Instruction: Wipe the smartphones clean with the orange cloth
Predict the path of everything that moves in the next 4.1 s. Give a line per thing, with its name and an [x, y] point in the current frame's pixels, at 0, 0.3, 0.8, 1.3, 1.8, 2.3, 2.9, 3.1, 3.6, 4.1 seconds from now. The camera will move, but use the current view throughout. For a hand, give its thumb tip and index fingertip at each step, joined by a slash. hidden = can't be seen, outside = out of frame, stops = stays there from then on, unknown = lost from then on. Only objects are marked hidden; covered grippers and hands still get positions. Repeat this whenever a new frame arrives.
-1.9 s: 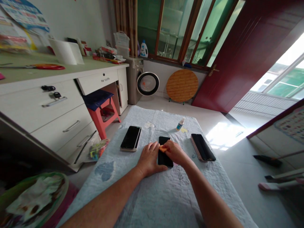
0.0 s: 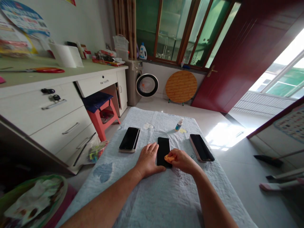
orange cloth: [169, 158] [169, 159] [168, 161] [167, 160] [167, 153] [167, 159] [164, 154] stops
right hand: [173, 162]/[168, 160] [173, 162]/[168, 160] [172, 163]/[167, 162] [172, 163]/[167, 161] [171, 156]/[167, 154] [172, 162]/[167, 160] [168, 158]/[164, 156] stops

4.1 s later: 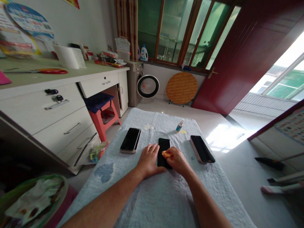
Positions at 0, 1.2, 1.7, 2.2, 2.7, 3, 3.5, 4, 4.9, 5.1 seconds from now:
orange cloth: [166, 155] [168, 155] [164, 162] [164, 149] [169, 140] [170, 149] [171, 165] [170, 142] [161, 136] [160, 136]
right hand: [169, 158]/[166, 156] [172, 159]/[168, 158] [168, 166]/[162, 164] [168, 152]/[163, 151] [170, 141]/[168, 141] [172, 151]/[170, 151] [172, 166]/[170, 166] [172, 144]/[169, 144] [163, 138]/[162, 138] [162, 138]/[161, 138]

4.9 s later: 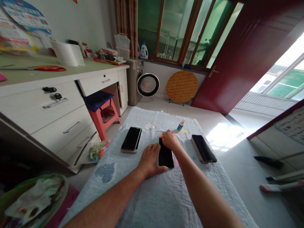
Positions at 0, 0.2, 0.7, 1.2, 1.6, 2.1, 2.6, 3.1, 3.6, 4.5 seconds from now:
orange cloth: [162, 136] [161, 135] [171, 137] [161, 136] [167, 137] [171, 143] [172, 157] [171, 164] [168, 142] [162, 138]
right hand: [164, 138]/[163, 138] [164, 138]/[162, 137] [172, 138]/[171, 140] [163, 137]/[161, 137] [169, 137]/[167, 139] [172, 144]/[170, 144] [175, 160]/[172, 160] [175, 165]/[171, 166] [171, 143]/[168, 143] [163, 139]/[159, 139]

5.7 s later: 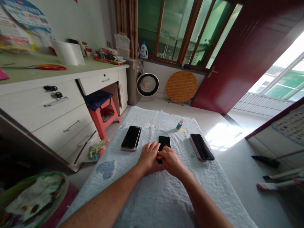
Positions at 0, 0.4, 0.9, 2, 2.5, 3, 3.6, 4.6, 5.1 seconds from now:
orange cloth: [160, 157] [160, 160] [161, 162] [162, 160] [162, 161] [161, 164] [163, 167] [172, 165] [177, 164]
left hand: [164, 166]/[160, 145] [163, 166]/[161, 145] [162, 171]/[160, 145] [161, 162]/[161, 146] [157, 156]/[161, 145] [158, 154]/[161, 145] [160, 155]/[161, 145] [159, 157]/[161, 145] [166, 166]/[161, 145]
right hand: [161, 158]/[157, 161] [162, 161]/[158, 165] [162, 164]/[157, 167] [164, 164]/[159, 167] [162, 163]/[162, 168] [163, 165]/[163, 169] [164, 168]/[164, 174] [174, 167]/[170, 170] [179, 166]/[177, 169]

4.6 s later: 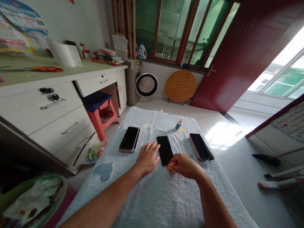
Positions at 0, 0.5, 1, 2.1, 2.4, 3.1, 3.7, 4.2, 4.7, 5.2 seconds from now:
orange cloth: [171, 166] [176, 165] [180, 164] [177, 162] [173, 162] [172, 161] [172, 162] [172, 163] [176, 153] [172, 151]
left hand: [158, 157]/[160, 146] [165, 167]/[160, 146] [164, 166]/[160, 146] [164, 167]/[160, 145] [165, 166]/[160, 145] [164, 167]/[160, 145] [165, 167]/[160, 145] [164, 167]/[160, 145] [163, 166]/[160, 145] [161, 164]/[161, 146]
right hand: [173, 168]/[169, 171] [178, 166]/[176, 170] [182, 164]/[175, 161] [177, 163]/[172, 161] [173, 161]/[171, 162] [173, 161]/[170, 161] [171, 161]/[170, 162] [170, 163]/[169, 164] [175, 152]/[174, 154] [172, 153]/[168, 151]

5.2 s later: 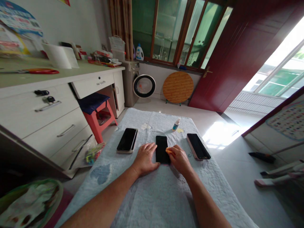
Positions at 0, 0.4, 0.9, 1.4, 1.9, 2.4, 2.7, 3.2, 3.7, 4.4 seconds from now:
orange cloth: [170, 151] [171, 151] [173, 150] [168, 150] [163, 155] [168, 148] [168, 147] [166, 151] [166, 151] [164, 145]
smartphone with blue back: [162, 150] [163, 150] [164, 149] [160, 147] [156, 149] [161, 155] [162, 156] [162, 154] stops
left hand: [159, 164]/[158, 146] [162, 164]/[158, 147] [164, 165]/[159, 148] [165, 161]/[159, 141] [154, 150]/[154, 139] [164, 165]/[160, 145] [163, 177]/[161, 148] [165, 173]/[161, 149] [162, 171]/[161, 148] [163, 170]/[160, 148]
right hand: [170, 153]/[165, 152] [171, 152]/[169, 153] [172, 148]/[171, 150] [169, 150]/[165, 146] [161, 155]/[159, 153] [168, 149]/[167, 150] [170, 149]/[166, 149] [168, 155]/[162, 154] [169, 153]/[163, 154] [166, 147]/[161, 148]

